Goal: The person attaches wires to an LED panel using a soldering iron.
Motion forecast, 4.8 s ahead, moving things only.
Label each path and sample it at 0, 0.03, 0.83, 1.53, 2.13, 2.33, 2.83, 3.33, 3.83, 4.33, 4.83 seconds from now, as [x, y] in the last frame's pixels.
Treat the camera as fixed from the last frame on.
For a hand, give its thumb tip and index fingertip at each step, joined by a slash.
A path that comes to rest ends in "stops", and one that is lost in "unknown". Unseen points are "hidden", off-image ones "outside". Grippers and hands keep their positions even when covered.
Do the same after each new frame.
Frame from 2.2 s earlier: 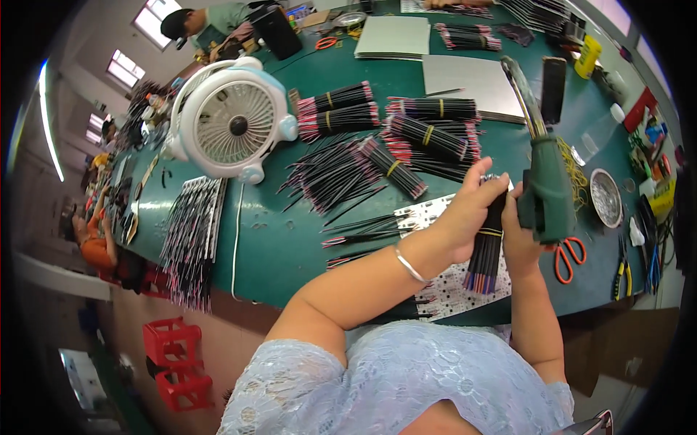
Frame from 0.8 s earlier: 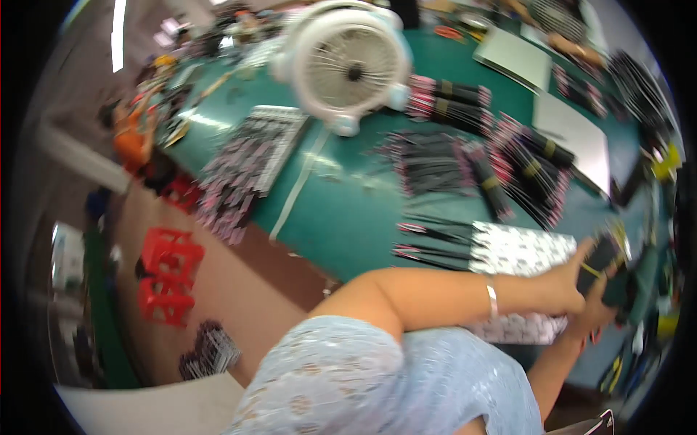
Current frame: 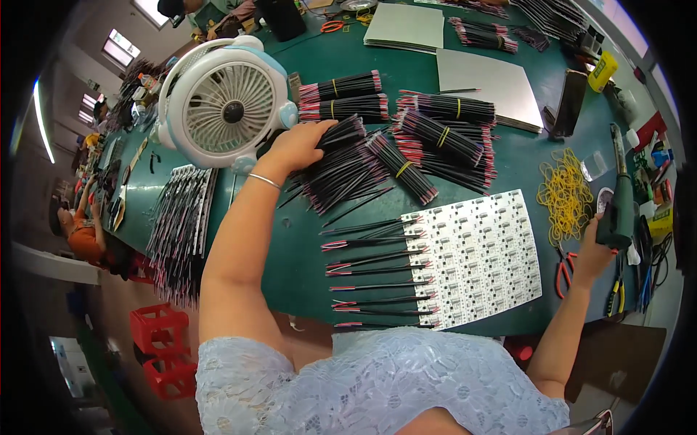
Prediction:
green soldering gun: [621, 207] [622, 210] [640, 230] [610, 241] [520, 226] [543, 227] [616, 207] [626, 224] [628, 230] stops
banded bundle of black wires: [402, 169] [402, 169] [402, 169] [450, 172] [498, 229] [512, 225] [413, 151] [344, 134] hidden hidden hidden
banded bundle of black wires: [442, 137] [442, 137] [442, 137] [442, 137] [442, 137] [442, 137] [442, 137] [442, 137] [445, 136] [370, 93] hidden
banded bundle of black wires: [453, 109] [453, 109] [453, 109] [453, 109] [453, 109] [453, 109] [453, 109] [453, 109] [453, 109] [453, 109] [393, 73]
left hand: [319, 150]/[334, 120] [320, 150]/[336, 122] [340, 182]/[356, 148] [446, 205]/[444, 170] [498, 268]/[497, 214] [505, 274]/[508, 218] [382, 178]/[407, 131] [335, 150]/[343, 113] [427, 141]/[445, 124] [397, 92]/[398, 76] [390, 87]/[393, 64]
right hand: [595, 221]/[600, 215] [596, 222]/[600, 216] [607, 237]/[608, 234] [564, 240]/[571, 240] [499, 247]/[523, 217] [520, 236]/[527, 228] [597, 216]/[605, 217] [599, 231]/[600, 229] [599, 235]/[600, 233] [596, 237]/[597, 235] [592, 235]/[594, 233]

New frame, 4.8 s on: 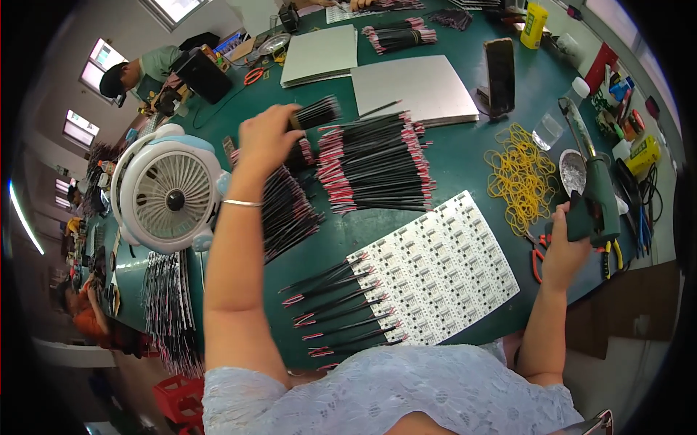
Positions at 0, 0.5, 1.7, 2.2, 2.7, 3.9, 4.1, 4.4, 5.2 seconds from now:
green soldering gun: [598, 192] [614, 209] [574, 241] [558, 242] [553, 242] [584, 200] [565, 223] [499, 260] [465, 285]
banded bundle of black wires: [300, 119] [267, 151] stops
small handful of black wires: hidden hidden hidden hidden [260, 178] [281, 245] [283, 248] [361, 256] [361, 256]
left hand: [301, 133]/[297, 109] outside [353, 396]/[362, 356] [272, 186]/[271, 170] [262, 183]/[258, 174] [282, 240]/[281, 228] [304, 243]/[304, 231] [354, 272]/[365, 248] [357, 272]/[364, 256]
right hand: [561, 211]/[563, 208] [571, 229]/[577, 223] [534, 266]/[548, 250] [522, 274]/[537, 255] [519, 277]/[536, 254] [558, 241]/[559, 210] [545, 269]/[537, 241] [481, 295]/[477, 273] [458, 313]/[451, 300]

